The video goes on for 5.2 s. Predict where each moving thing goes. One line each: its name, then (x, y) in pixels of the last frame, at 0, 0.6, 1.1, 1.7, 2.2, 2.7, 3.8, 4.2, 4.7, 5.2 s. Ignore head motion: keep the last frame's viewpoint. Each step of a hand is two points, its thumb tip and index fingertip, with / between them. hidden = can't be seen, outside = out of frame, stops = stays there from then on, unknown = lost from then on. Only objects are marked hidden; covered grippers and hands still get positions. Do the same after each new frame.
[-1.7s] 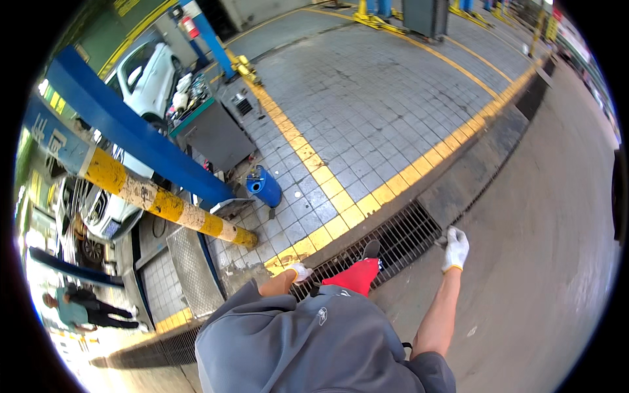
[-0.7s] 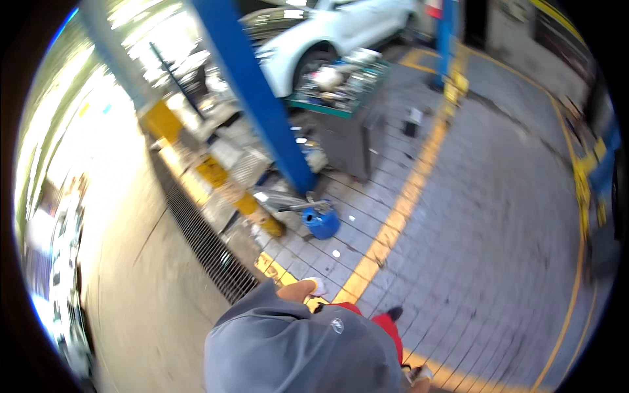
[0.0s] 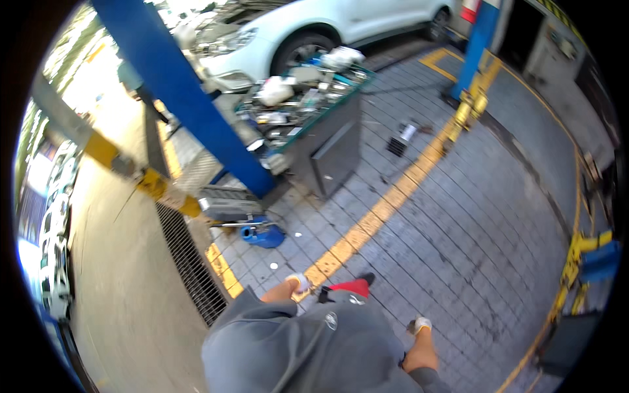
left hand: (311, 285)/(305, 292) (393, 217)/(386, 222) (419, 233)/(418, 238) (471, 142)/(468, 144) (487, 166)/(485, 170) (503, 95)/(500, 98) (501, 66)/(500, 67) (492, 77)/(491, 78) (491, 67)/(490, 68) (496, 46)/(496, 47)
right hand: (414, 315)/(409, 320) (462, 281)/(459, 285) (499, 167)/(496, 168) (506, 193)/(504, 197) (520, 100)/(518, 101) (542, 188)/(540, 194) (540, 130)/(540, 133) (520, 83)/(520, 87) (515, 73)/(515, 76) (519, 80)/(519, 83)

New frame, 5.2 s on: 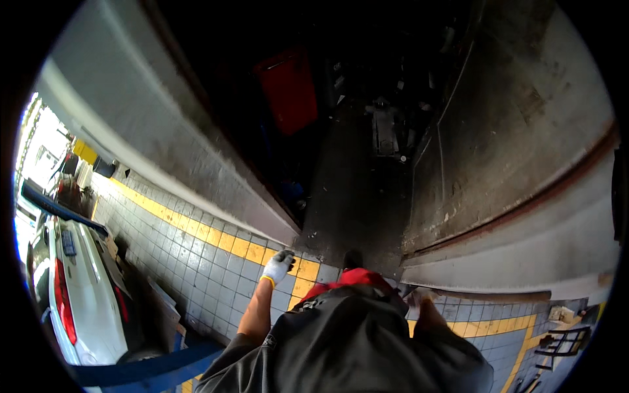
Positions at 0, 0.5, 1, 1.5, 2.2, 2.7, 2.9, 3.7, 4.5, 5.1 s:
black wheeled service machine with chrome handle: hidden hidden hidden (326, 58) (326, 58) (327, 58) (322, 70) (333, 49) (335, 55) (339, 62)
left hand: (290, 256)/(293, 255) (276, 139)/(274, 144) unknown
right hand: (406, 292)/(407, 297) (375, 153)/(375, 156) (404, 155)/(404, 161) (365, 97)/(366, 102) (353, 78)/(356, 83) (289, 28)/(293, 35) (284, 33)/(285, 41) (309, 24)/(316, 31) (337, 36)/(348, 40) (332, 40)/(343, 43)

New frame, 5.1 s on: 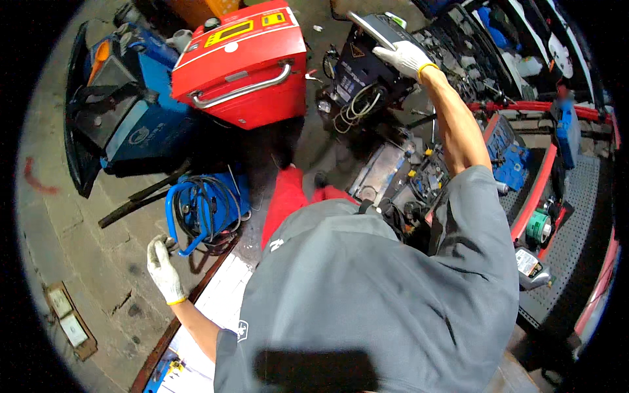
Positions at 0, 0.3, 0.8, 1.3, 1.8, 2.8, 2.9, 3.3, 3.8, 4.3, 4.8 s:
black wheeled service machine with chrome handle: (370, 71) (366, 74) (347, 108) (348, 145) (372, 142) (321, 189) (322, 201) (321, 232) (287, 276) (267, 300) (222, 298)
left hand: (156, 244)/(162, 238) (176, 290)/(180, 284) (180, 312)/(185, 306) (183, 314)/(186, 308) (169, 331)/(168, 325) (181, 331)/(179, 329) (187, 334)/(184, 331) (207, 323)/(208, 320) (228, 344)/(233, 343) (216, 367)/(219, 364) (219, 376)/(223, 374)
right hand: (373, 50)/(392, 57) (388, 69)/(403, 72) (362, 116)/(383, 120) (381, 160)/(391, 173) (432, 145)/(437, 159) (292, 255)/(311, 258) (284, 267)/(302, 268) (293, 304)/(309, 301) (267, 319)/(280, 324) (253, 326)/(258, 331) (207, 317)/(211, 323)

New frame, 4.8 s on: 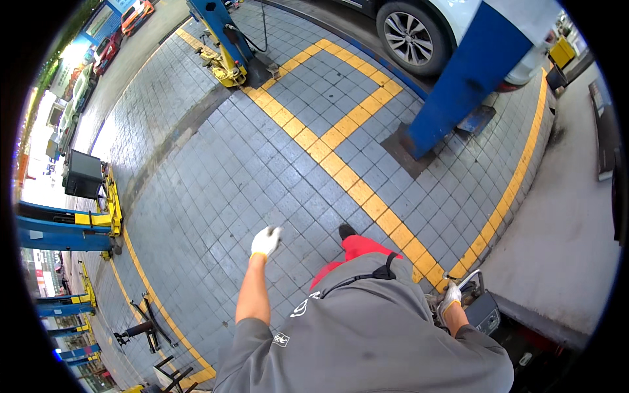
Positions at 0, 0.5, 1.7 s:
black wheeled service machine with chrome handle: (478, 311) (450, 264) (390, 108)
left hand: (278, 229)/(278, 232) (227, 233)/(230, 240) (256, 78)/(256, 86)
right hand: (451, 281)/(447, 288) (417, 225)/(412, 233) (370, 93)/(367, 95)

